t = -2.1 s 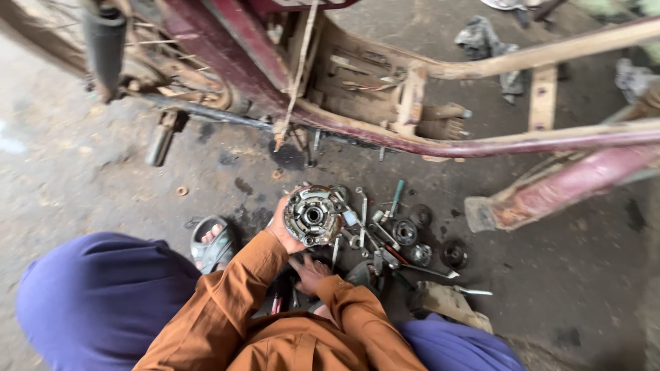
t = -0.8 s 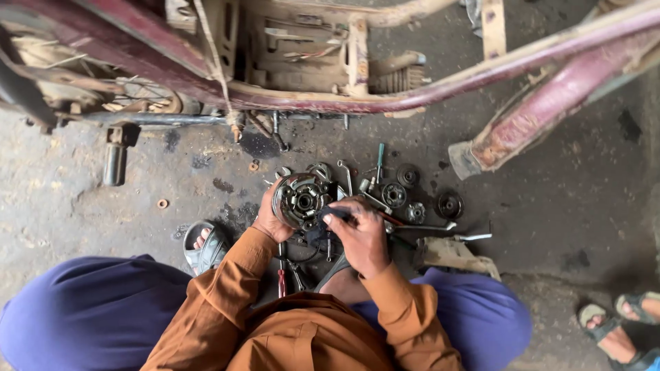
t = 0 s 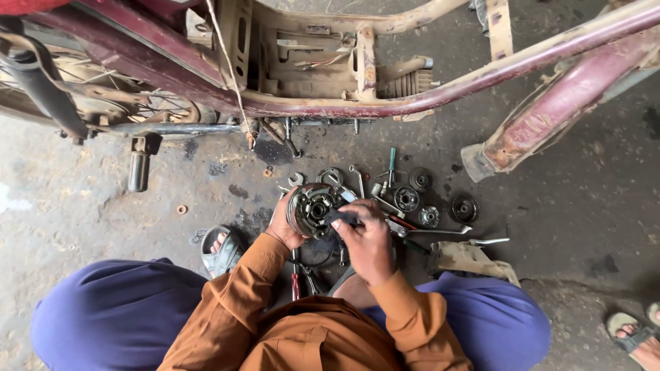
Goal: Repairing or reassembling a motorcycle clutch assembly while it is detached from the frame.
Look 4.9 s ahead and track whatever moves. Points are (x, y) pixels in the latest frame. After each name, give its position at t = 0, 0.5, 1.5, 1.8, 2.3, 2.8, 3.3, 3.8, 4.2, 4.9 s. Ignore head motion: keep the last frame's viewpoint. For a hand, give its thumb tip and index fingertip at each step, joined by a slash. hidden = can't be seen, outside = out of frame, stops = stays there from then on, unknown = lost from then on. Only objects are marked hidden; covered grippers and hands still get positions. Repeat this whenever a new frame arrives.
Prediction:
round metal clutch assembly: (313, 210) (320, 220) (310, 214) (308, 210) (304, 203) (307, 206) (308, 210) (309, 212) (306, 208) (302, 201)
black cloth rag: (338, 220) (351, 213) (330, 226) (319, 223) (331, 253) (326, 235) (331, 217) (329, 226) (339, 237) (310, 245)
left hand: (300, 184)/(321, 186) (312, 193)/(330, 198) (304, 188)/(319, 190) (305, 191)/(319, 194) (290, 181)/(311, 187) (293, 182)/(309, 181) (295, 183)/(314, 184) (295, 187)/(313, 186) (291, 184)/(310, 183) (286, 178)/(307, 176)
right hand: (337, 222)/(340, 211) (357, 204)/(361, 190) (345, 219)/(333, 209) (333, 220)/(329, 202) (347, 239)/(342, 232) (333, 235)/(327, 227) (332, 225)/(327, 209) (338, 225)/(336, 203) (356, 231)/(350, 212) (324, 238)/(322, 213)

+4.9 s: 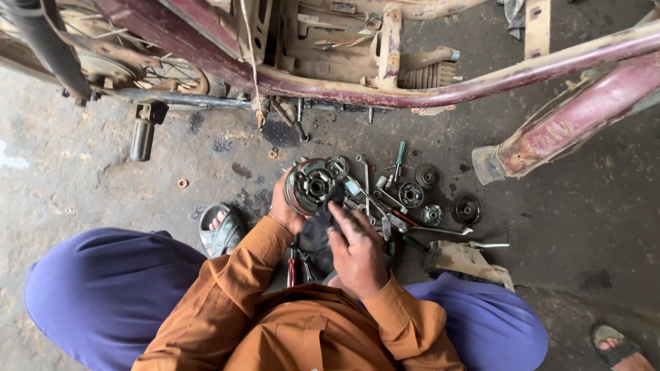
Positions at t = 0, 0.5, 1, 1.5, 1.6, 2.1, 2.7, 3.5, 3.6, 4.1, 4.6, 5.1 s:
round metal clutch assembly: (312, 188) (315, 186) (331, 193) (327, 199) (327, 201) (332, 209) (304, 185) (288, 179) (289, 179) (292, 180) (300, 179) (306, 179)
black cloth rag: (320, 233) (319, 232) (314, 235) (331, 255) (346, 239) (363, 213) (350, 228) (330, 235) (327, 235) (317, 243) (294, 258) (294, 258)
left hand: (299, 163)/(320, 162) (297, 161)/(316, 164) (318, 181)/(325, 183) (310, 178)/(323, 183) (312, 179)/(327, 183) (321, 181)/(334, 189) (285, 163)/(308, 167) (264, 161)/(293, 156) (265, 160)/(294, 156) (270, 161)/(297, 156) (274, 162)/(304, 156) (289, 162)/(309, 163)
right hand: (335, 227)/(335, 201) (342, 229)/(336, 209) (331, 223)/(330, 205) (348, 240)/(340, 230) (369, 225)/(365, 216) (369, 190)/(370, 181) (364, 228)/(349, 214) (311, 274)/(308, 263) (317, 265)/(315, 255) (311, 270)/(312, 263) (338, 252)/(340, 253) (334, 242)/(336, 237)

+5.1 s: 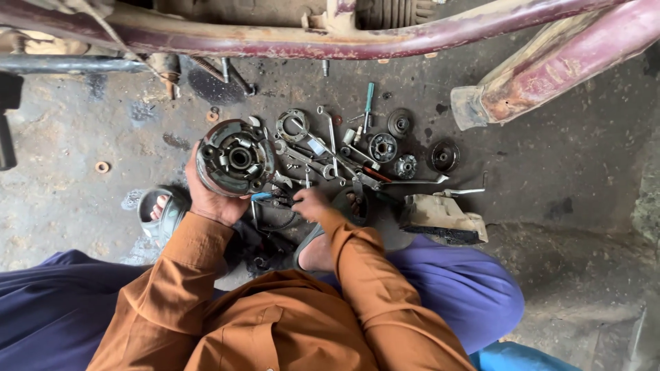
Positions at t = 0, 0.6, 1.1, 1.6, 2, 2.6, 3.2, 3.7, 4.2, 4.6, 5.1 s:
round metal clutch assembly: (235, 158) (240, 160) (235, 156) (219, 154) (217, 149) (220, 151) (220, 143) (214, 149) (234, 150) (230, 158) (244, 163)
small slim metal wrench: hidden hidden hidden hidden hidden hidden hidden hidden hidden (282, 234) (308, 152)
dark-handled pliers: (300, 158) (300, 158) (300, 158) (300, 158) (280, 194) (278, 209) (297, 207) stops
left hand: (206, 136)/(235, 136) (210, 136)/(241, 128) (204, 134)/(237, 130) (187, 136)/(217, 131) (182, 136)/(216, 130) (186, 133)/(219, 130) (182, 129)/(215, 124) (176, 134)/(212, 131) (195, 134)/(237, 134) (195, 134)/(226, 136) (208, 136)/(241, 134)
right hand: (293, 203)/(295, 196) (298, 188)/(299, 190) (324, 175)/(326, 176) (322, 179)/(332, 173) (293, 203)/(299, 199) (281, 215)/(282, 205) (320, 160)/(321, 155) (340, 166)/(342, 168) (281, 243)/(285, 232) (280, 249)/(282, 241) (303, 157)/(303, 153)

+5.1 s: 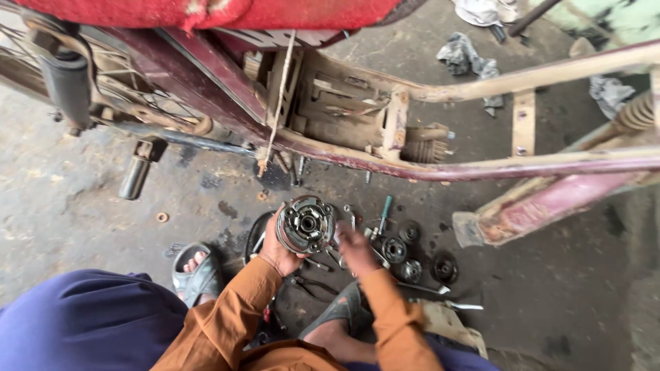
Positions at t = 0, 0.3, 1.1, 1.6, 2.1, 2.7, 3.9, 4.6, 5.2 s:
round metal clutch assembly: (306, 224) (308, 225) (317, 224) (316, 228) (319, 228) (321, 230) (314, 227) (304, 220) (304, 221)
small slim metal wrench: (339, 232) (350, 226) (338, 228) (340, 236) (336, 231) (344, 235) (344, 234) (399, 155) (406, 132)
left hand: (288, 200)/(311, 203) (291, 201)/(312, 207) (300, 203)/(314, 206) (300, 204)/(312, 208) (302, 206)/(310, 216) (304, 207)/(316, 212) (301, 207)/(317, 211) (287, 197)/(313, 203) (290, 197)/(310, 204)
right hand: (335, 235)/(334, 233) (357, 239)/(350, 217) (340, 241)/(334, 212) (343, 248)/(338, 224) (337, 241)/(335, 216) (345, 247)/(342, 221) (348, 241)/(341, 218) (395, 173)/(402, 148) (402, 145)/(408, 121)

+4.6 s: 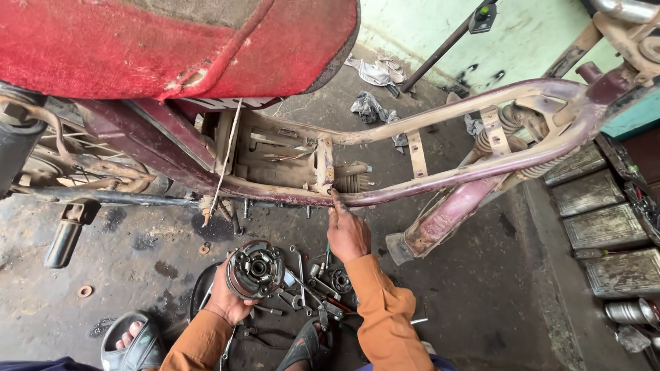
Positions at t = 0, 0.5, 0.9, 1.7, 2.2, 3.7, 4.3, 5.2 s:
round metal clutch assembly: (255, 269) (256, 270) (255, 270) (258, 270) (262, 275) (266, 270) stops
small slim metal wrench: (333, 196) (335, 176) (337, 178) (271, 303) (273, 299) (284, 295) (280, 282) (276, 277)
right hand: (332, 211)/(334, 189) (334, 186)/(335, 167) (334, 188)/(340, 164) (284, 317)/(274, 292) (288, 313)/(271, 294) (291, 307)/(278, 285) (286, 295)/(278, 267) (277, 287)/(272, 262)

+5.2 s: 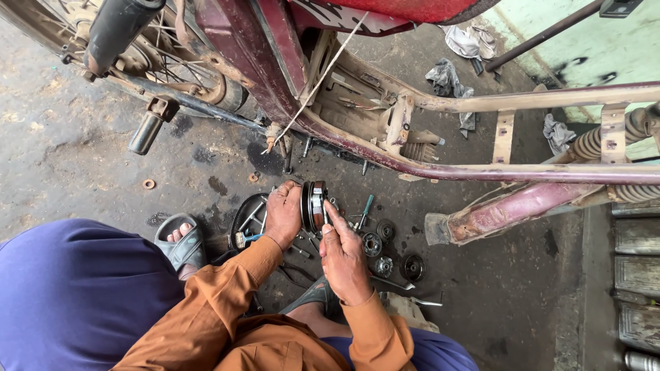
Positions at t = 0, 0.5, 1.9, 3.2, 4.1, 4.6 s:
round metal clutch assembly: (315, 206) (315, 210) (307, 199) (296, 199) (300, 211) (297, 216)
small slim metal wrench: (326, 217) (325, 221) (406, 137) (324, 237) (319, 233) (315, 238)
left hand: (297, 186)/(300, 190) (300, 188)/(306, 198) (290, 179)/(301, 186) (283, 177)/(301, 186) (290, 187)/(306, 202) (291, 192)/(304, 206)
right hand: (325, 227)/(325, 202) (328, 231)/(323, 206) (403, 160)/(411, 134) (330, 249)/(327, 220) (325, 251)/(316, 228) (324, 252)/(315, 232)

